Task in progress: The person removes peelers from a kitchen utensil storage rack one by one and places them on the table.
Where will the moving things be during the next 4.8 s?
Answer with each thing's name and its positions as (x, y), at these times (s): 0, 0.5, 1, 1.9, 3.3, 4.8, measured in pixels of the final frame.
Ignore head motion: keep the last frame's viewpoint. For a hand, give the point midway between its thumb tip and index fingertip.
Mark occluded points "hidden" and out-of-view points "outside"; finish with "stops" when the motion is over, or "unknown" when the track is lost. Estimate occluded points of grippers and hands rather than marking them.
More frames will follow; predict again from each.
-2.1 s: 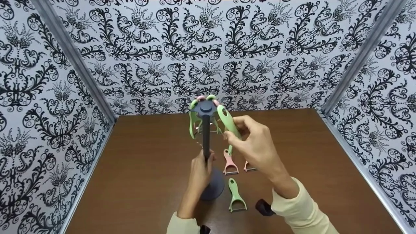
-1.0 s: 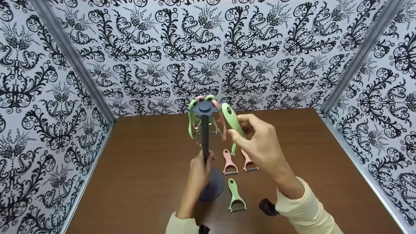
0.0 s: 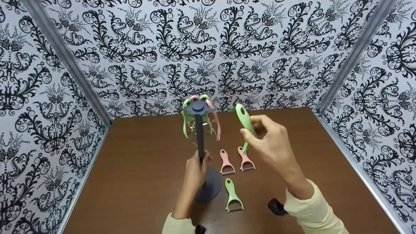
green peeler: (248, 126) (254, 129) (258, 133) (262, 137) (265, 148) (260, 167)
right hand: (245, 129) (252, 132) (256, 136) (261, 141) (263, 150) (260, 169)

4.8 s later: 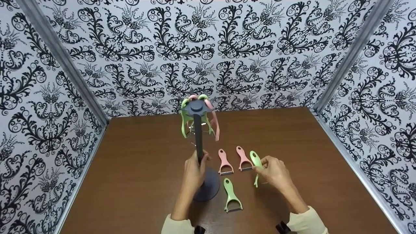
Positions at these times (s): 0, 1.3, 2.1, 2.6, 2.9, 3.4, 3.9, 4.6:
green peeler: (259, 167) (254, 177) (252, 182) (252, 183) (252, 183) (252, 183) (253, 183) (254, 185)
right hand: (259, 169) (255, 181) (254, 187) stops

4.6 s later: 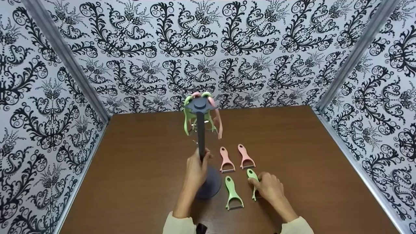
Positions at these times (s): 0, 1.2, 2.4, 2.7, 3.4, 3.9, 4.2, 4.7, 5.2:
right hand: (255, 183) (252, 163) (245, 140) (241, 136) (234, 132) (226, 128) (220, 127) (218, 127) (215, 130)

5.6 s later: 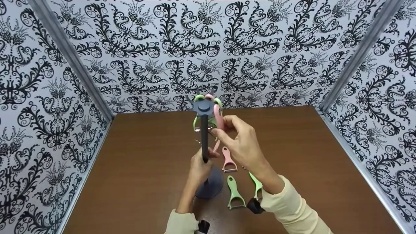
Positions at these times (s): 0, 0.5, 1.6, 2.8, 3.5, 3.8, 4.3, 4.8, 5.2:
pink peeler: (220, 122) (220, 122) (228, 124) (234, 124) (236, 122) (244, 122) (264, 119) (275, 120) (276, 122)
right hand: (216, 130) (215, 128) (224, 130) (230, 128) (232, 127) (240, 126) (259, 124) (270, 125) (272, 126)

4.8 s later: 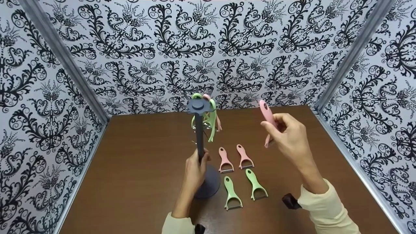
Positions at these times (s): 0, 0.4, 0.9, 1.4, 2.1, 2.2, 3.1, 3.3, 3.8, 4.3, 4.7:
pink peeler: (270, 120) (271, 122) (273, 125) (274, 128) (273, 133) (273, 134) (270, 138) (270, 138) (269, 143) (267, 145) (265, 147)
right hand: (265, 125) (268, 127) (270, 129) (272, 131) (272, 135) (272, 136) (270, 140) (270, 141) (268, 146) (267, 148) (264, 150)

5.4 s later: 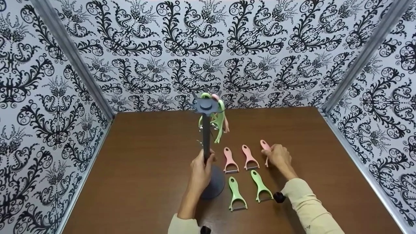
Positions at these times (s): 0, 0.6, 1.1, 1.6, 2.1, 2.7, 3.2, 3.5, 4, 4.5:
right hand: (268, 154) (265, 156) (265, 156) (266, 155) (269, 151) (265, 142) (263, 134) (259, 130) (250, 126) (242, 124)

